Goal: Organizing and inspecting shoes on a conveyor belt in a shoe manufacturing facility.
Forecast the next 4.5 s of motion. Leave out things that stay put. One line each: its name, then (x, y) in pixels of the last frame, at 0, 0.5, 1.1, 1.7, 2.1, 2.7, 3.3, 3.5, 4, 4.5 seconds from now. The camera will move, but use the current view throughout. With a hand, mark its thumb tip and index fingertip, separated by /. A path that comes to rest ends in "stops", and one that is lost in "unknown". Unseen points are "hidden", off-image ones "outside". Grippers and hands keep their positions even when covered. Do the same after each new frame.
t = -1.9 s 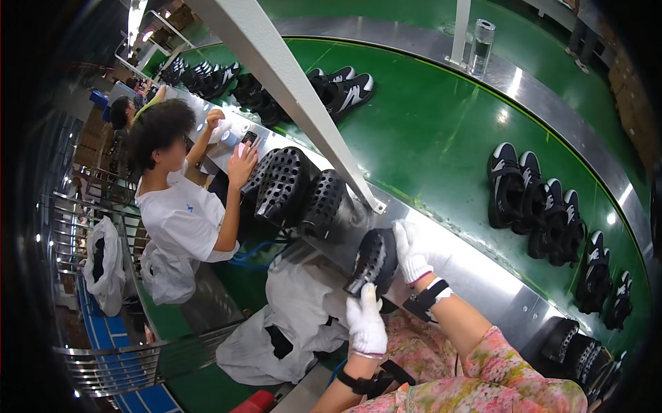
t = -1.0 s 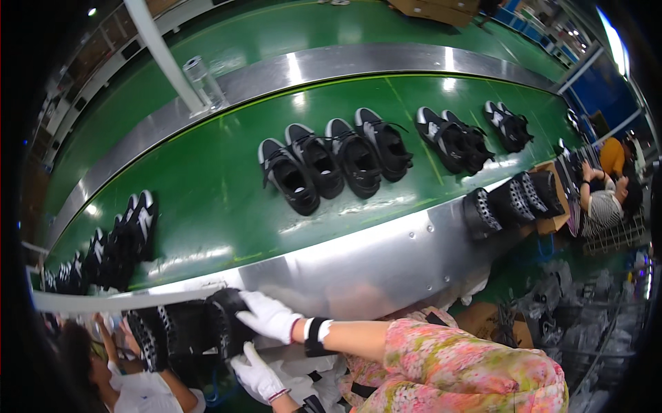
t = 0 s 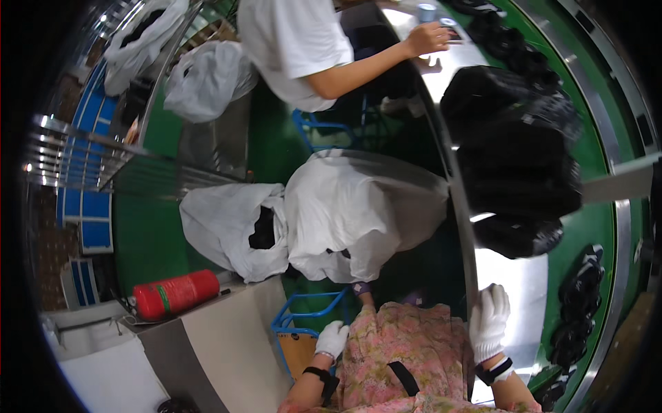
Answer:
large white woven sack: (357, 215) (344, 207) (345, 206) (351, 211) (350, 205) (351, 209) (360, 210) stops
stack of black perforated shoe inserts: hidden hidden hidden hidden hidden (363, 262) (322, 271) (327, 286) (445, 340) outside
left hand: (347, 326)/(340, 323) (344, 278)/(344, 278) (303, 218)/(284, 208) (330, 231)/(319, 222) (354, 245)/(339, 238) (360, 275)/(352, 263) (298, 268)/(306, 259) (303, 255)/(315, 248) (458, 320)/(458, 296) outside/(530, 404)
right hand: (481, 307)/(486, 291) (351, 270)/(350, 265) (390, 205)/(395, 204) (411, 235)/(412, 233) (370, 257)/(369, 253) (379, 262)/(379, 259) (351, 261)/(357, 244) (341, 296)/(354, 271) (459, 362)/(458, 337) outside

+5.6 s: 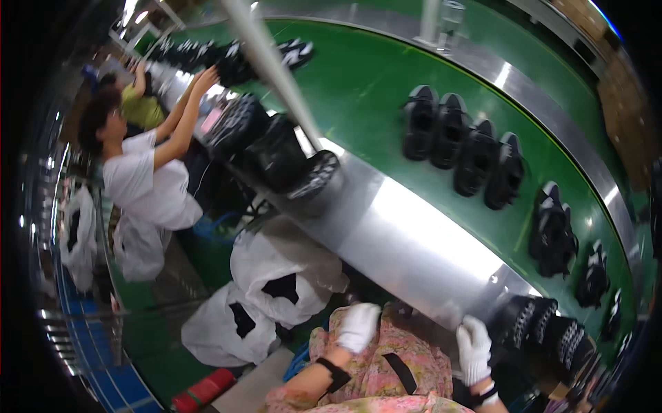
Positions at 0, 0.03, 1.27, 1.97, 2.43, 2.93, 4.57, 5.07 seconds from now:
large white woven sack: (284, 268) (284, 268) (272, 263) (264, 272) (264, 269) (272, 268) (269, 266) (274, 263)
left hand: (378, 314)/(377, 309) (356, 321)/(355, 319) (317, 276)/(312, 273) (292, 311)/(291, 308) (269, 287)/(267, 280) (279, 282)/(275, 277) (283, 284)/(281, 282) (291, 275)/(286, 271)
right hand: (459, 334)/(467, 319) (457, 320)/(465, 305) (361, 298)/(356, 290) (271, 239)/(269, 232) (280, 272)/(276, 269) (303, 347)/(303, 352) (288, 263)/(284, 258) (292, 269)/(283, 267)

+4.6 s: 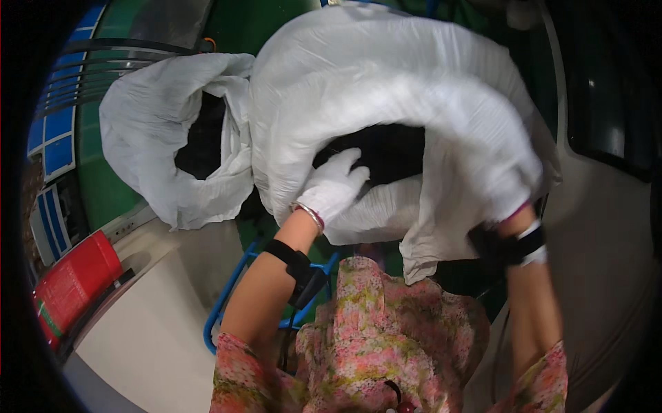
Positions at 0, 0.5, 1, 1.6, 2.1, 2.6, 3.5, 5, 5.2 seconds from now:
large white woven sack: (398, 129) (405, 133) (410, 134) (404, 130) (440, 160) stops
stack of black perforated shoe inserts: hidden hidden hidden (362, 221) (358, 351) outside (573, 390) (576, 387) (575, 397)
left hand: (362, 170)/(352, 152) (389, 171)/(384, 149) (387, 153)/(379, 139) (353, 168)/(355, 166) (247, 356)/(341, 346) unknown
right hand: (439, 177)/(439, 156) (424, 188)/(415, 163) (415, 197)/(412, 172) (390, 226)/(391, 202) outside/(451, 378) unknown

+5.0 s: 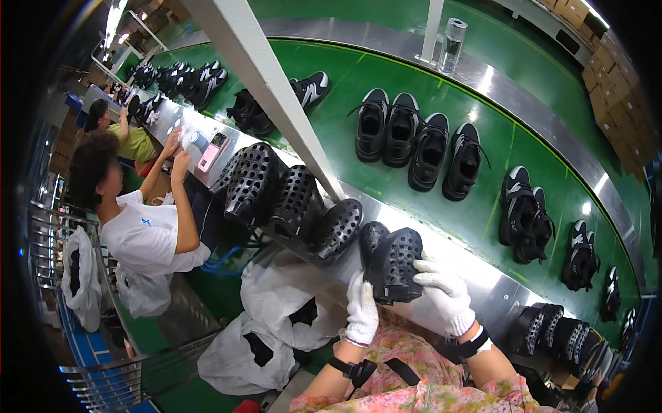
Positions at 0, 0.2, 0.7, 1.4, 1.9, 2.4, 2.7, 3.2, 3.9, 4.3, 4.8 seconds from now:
stack of black perforated shoe inserts: (397, 266) (405, 267) (430, 278) (351, 217) (363, 191) (363, 191) (363, 191) (363, 191) (363, 191) (362, 168) (411, 196)
black perforated shoe insert: (373, 241) (373, 241) (373, 241) (373, 241) (373, 241) (437, 274) (469, 294) (511, 313) (539, 332) (542, 325) (542, 325)
black perforated shoe insert: hidden hidden (405, 292) (324, 319) (360, 295) (382, 280) (405, 277) (419, 289) stops
left hand: (369, 286)/(363, 272) (393, 295)/(381, 287) (404, 306)/(409, 301) (321, 339)/(323, 333) (342, 311)/(347, 305) (368, 290)/(372, 286) (388, 272)/(374, 259) (502, 313)/(498, 297) (433, 198)/(408, 179) (388, 177)/(362, 165) (438, 200)/(417, 193)
right hand: (426, 288)/(418, 279) (433, 282)/(435, 261) (458, 296)/(444, 265) (343, 253)/(366, 224) (390, 267)/(411, 240) (426, 299)/(450, 269) (445, 315)/(474, 292) (481, 337)/(511, 317) (541, 330)/(558, 313) (473, 296)/(480, 279) (467, 251)/(473, 227)

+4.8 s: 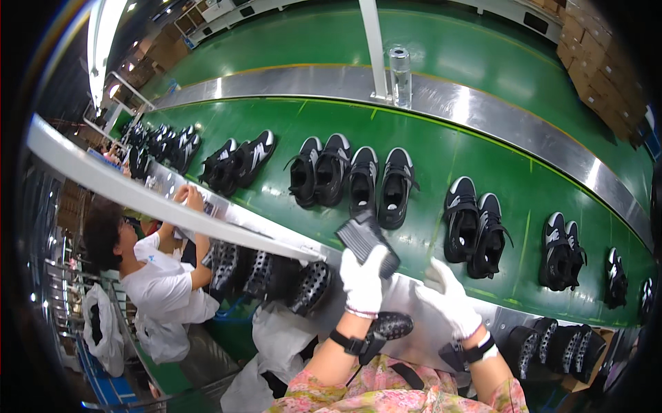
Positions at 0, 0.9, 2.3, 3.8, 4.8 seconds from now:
stack of black perforated shoe inserts: (367, 245) (363, 304) stops
bunch of four black and grey sneakers: (350, 179) (350, 179) (346, 173) (534, 222) (525, 238)
pair of black and grey sneakers: (474, 227) (474, 227) (471, 224) (580, 257) hidden
pair of black and grey sneakers: (561, 252) (561, 252) (561, 252) (606, 269) hidden
left hand: (386, 248)/(371, 242) (377, 351)/(370, 326) (339, 171)/(324, 159) (523, 265)/(518, 246) (365, 409)/(362, 409)
right hand: (421, 292)/(432, 264) (389, 307)/(386, 284) (473, 253)/(489, 227) (594, 252)/(600, 244) (474, 294)/(480, 279)

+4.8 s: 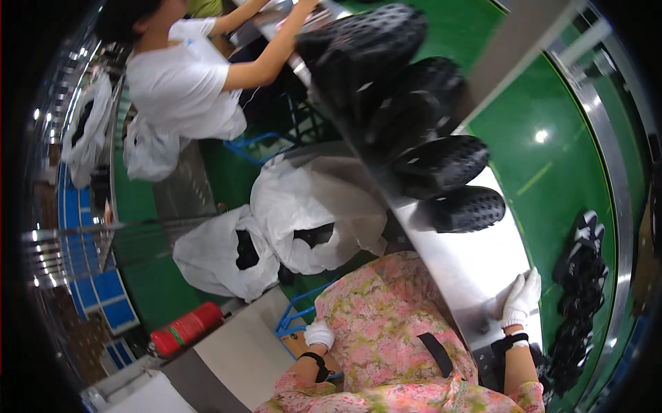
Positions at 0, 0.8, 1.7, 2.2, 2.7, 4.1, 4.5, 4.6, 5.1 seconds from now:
blue metal stool with wooden seat: (304, 328) (322, 303) hidden hidden hidden (428, 375) hidden hidden hidden
left hand: (331, 328)/(326, 326) (338, 327)/(335, 323) (379, 261)/(376, 256) (393, 255)/(390, 250) (395, 236)/(393, 230) (462, 302)/(489, 292) (465, 312)/(492, 301) (467, 313)/(493, 300) (483, 316)/(486, 308)
right hand: (520, 277)/(533, 267) (518, 287)/(532, 277) (508, 294)/(520, 288) (508, 295)/(518, 290) (510, 286)/(519, 283) (372, 246)/(374, 244) (401, 329)/(404, 327) (413, 344)/(412, 342) (439, 360)/(443, 356)

